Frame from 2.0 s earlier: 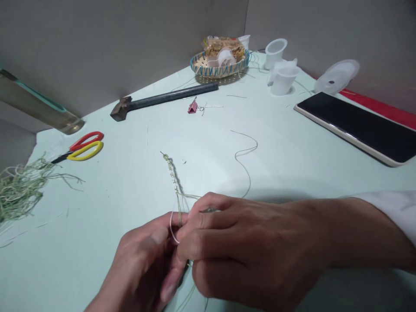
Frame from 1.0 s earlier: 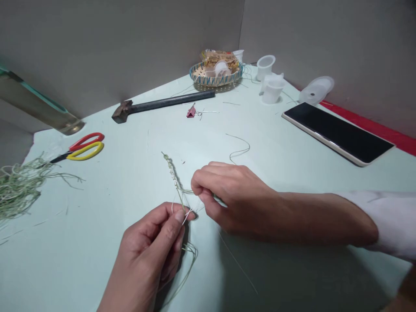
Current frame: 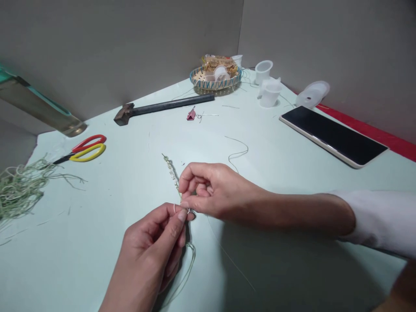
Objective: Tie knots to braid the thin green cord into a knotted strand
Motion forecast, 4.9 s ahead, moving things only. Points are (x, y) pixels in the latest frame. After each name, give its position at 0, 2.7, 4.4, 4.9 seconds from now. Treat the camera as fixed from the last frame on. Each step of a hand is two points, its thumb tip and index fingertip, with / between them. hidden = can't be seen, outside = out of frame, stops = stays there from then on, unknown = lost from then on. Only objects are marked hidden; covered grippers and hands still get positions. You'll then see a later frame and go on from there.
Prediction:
thin green knotted cord: (177, 187) (181, 175) (177, 186) (183, 180)
right hand: (187, 202)/(184, 195) (207, 145)/(212, 145) (206, 191)/(212, 196) (203, 193)/(208, 206)

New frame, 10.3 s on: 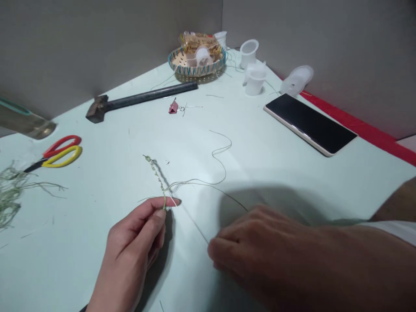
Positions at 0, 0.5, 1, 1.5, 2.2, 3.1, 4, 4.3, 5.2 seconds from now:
thin green knotted cord: (164, 192) (161, 193) (159, 195) (160, 191) (163, 184) (157, 184) (158, 185) stops

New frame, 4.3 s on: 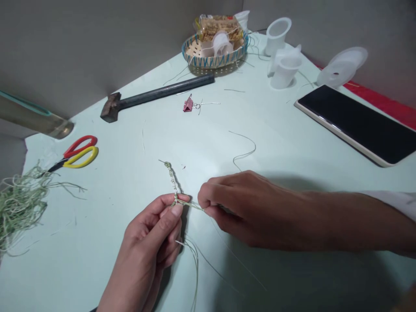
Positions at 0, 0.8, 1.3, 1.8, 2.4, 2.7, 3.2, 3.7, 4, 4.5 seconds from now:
thin green knotted cord: (176, 196) (176, 198) (175, 198) (177, 198) (172, 199) (172, 198) (171, 198) (173, 200) (169, 204) (171, 201)
left hand: (182, 203)/(187, 198) (183, 204)/(191, 206) (186, 204)/(189, 218) (182, 201)/(189, 196) (182, 203)/(189, 214) (183, 205)/(190, 213) (183, 206)/(189, 214) (188, 208)/(188, 223) (189, 208)/(188, 224) (191, 209)/(190, 223)
right hand: (217, 208)/(213, 215) (237, 247)/(227, 256) (221, 216)/(221, 224) unknown

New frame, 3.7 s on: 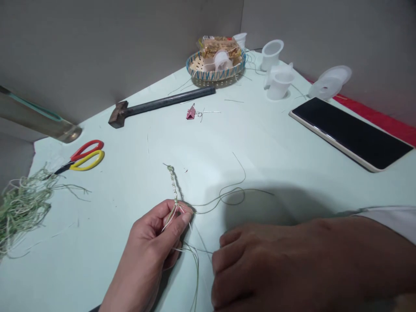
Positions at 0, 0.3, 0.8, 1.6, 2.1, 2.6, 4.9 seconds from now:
thin green knotted cord: (176, 200) (174, 202) (175, 201) (176, 201) (181, 197) (188, 198) (198, 191)
left hand: (190, 209)/(189, 224) (191, 209)/(190, 225) (193, 210)/(192, 224) (191, 211)/(189, 226) (188, 210)/(183, 200) (195, 226)/(194, 210) unknown
right hand: outside (213, 238)/(208, 238) (193, 186)/(191, 188) (196, 215)/(196, 215) (200, 200)/(190, 200) (199, 206)/(188, 199) (236, 220)/(241, 230)

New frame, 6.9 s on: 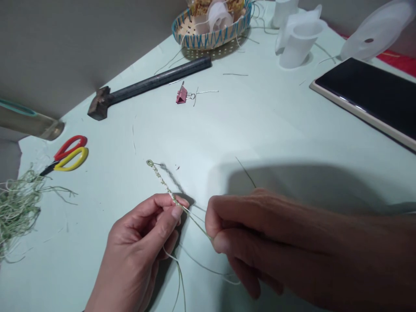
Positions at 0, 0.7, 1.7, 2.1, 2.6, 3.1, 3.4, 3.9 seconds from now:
left hand: (184, 206)/(182, 207) (180, 208)/(176, 202) (178, 198)/(177, 199) (188, 209)/(182, 207) (186, 211)/(186, 211) (182, 207)/(179, 208) (189, 206)/(181, 206) (188, 204)/(182, 208)
right hand: (224, 230)/(251, 272) (243, 265)/(253, 275) (226, 228)/(237, 271) (223, 198)/(230, 220) (227, 213)/(236, 226) (224, 234)/(246, 254) (226, 283)/(234, 279) (238, 234)/(200, 225)

